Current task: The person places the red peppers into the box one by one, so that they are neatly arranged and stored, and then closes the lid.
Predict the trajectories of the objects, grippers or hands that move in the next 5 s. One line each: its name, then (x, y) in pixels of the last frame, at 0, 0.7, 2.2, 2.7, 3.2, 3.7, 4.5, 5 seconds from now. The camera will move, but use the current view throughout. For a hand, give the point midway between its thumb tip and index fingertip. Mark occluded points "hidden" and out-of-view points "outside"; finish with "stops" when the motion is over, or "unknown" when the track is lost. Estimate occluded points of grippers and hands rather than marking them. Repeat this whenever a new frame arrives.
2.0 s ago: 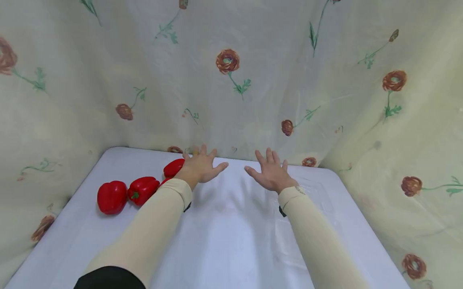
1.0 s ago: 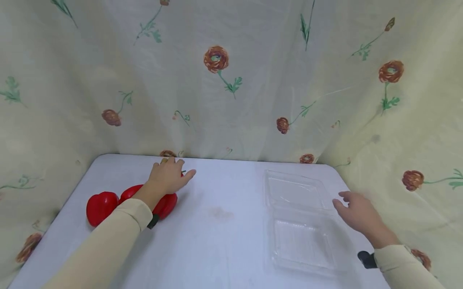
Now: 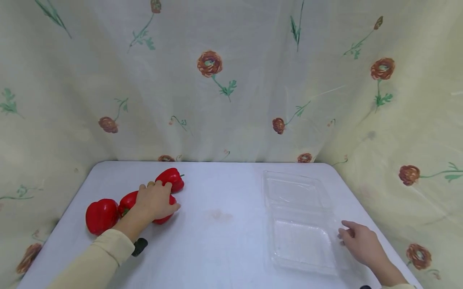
red bell pepper: (163, 211) (177, 206) (266, 227) (268, 238) (269, 241) (269, 242) (266, 237) (266, 237)
clear plastic clamshell box: (300, 218) (282, 220) (249, 221) stops
left hand: (181, 195) (195, 195) (278, 220) (282, 230) (283, 235) (283, 236) (267, 209) (244, 197)
right hand: (340, 221) (324, 221) (294, 224) stops

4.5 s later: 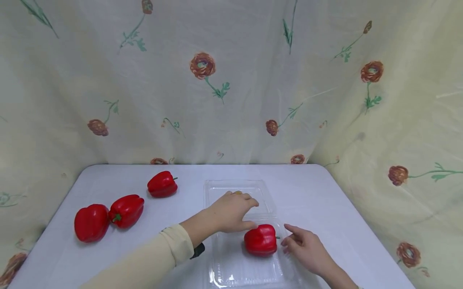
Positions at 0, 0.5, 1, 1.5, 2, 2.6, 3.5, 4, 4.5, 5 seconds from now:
red bell pepper: (127, 211) (127, 211) (127, 211) (127, 211) (127, 211) (126, 212) (131, 202) (145, 190) (174, 199) (203, 211)
left hand: (261, 211) (238, 199) (218, 197) (197, 192) (175, 192) (161, 201) (158, 198) (167, 188) (195, 197) (219, 211)

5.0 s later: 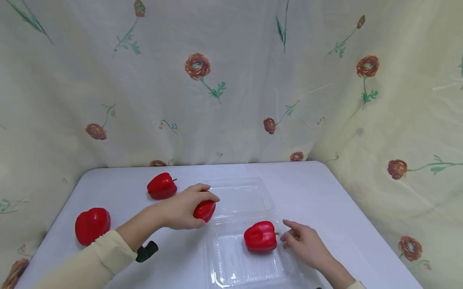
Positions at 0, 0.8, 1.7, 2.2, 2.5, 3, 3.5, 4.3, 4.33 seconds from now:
red bell pepper: (200, 210) (232, 232) (233, 244) (233, 244) (231, 241) stops
left hand: (217, 210) (246, 231) (244, 239) (243, 239) (241, 235) (232, 221) (208, 206) (161, 206) (158, 207)

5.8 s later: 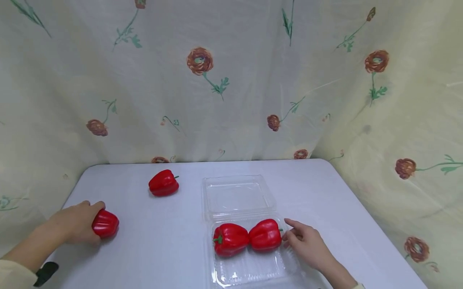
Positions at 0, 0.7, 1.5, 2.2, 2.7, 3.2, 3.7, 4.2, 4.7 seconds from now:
red bell pepper: hidden (123, 211) (158, 201) (190, 205) (211, 213) (229, 227) (244, 252) (245, 262) (244, 264)

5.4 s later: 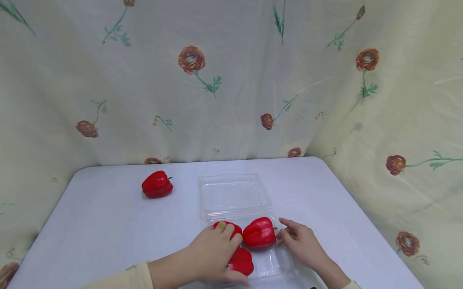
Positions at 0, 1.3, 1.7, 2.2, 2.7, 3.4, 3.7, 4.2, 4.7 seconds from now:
red bell pepper: (157, 185) (159, 183) (159, 183) (160, 183) (168, 183) (220, 191) (237, 200) (273, 235) (277, 251)
left hand: (248, 254) (171, 183) (168, 181) (172, 179) (179, 180) (228, 188) (245, 198) (276, 230) (282, 248)

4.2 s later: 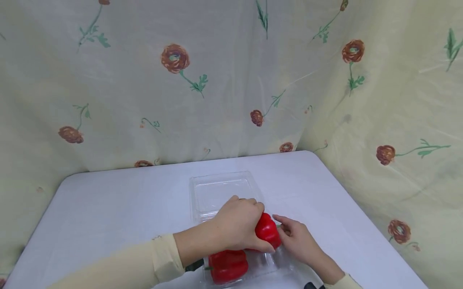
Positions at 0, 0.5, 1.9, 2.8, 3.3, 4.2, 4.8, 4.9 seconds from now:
red bell pepper: (265, 233) (270, 249) (268, 256) (260, 256) stops
left hand: (268, 227) (275, 245) (275, 249) (206, 175) (200, 180) (196, 186) (199, 176) (199, 175)
right hand: (276, 217) (275, 217) (274, 217) (273, 218) (275, 206) (258, 182) (263, 178) (264, 178)

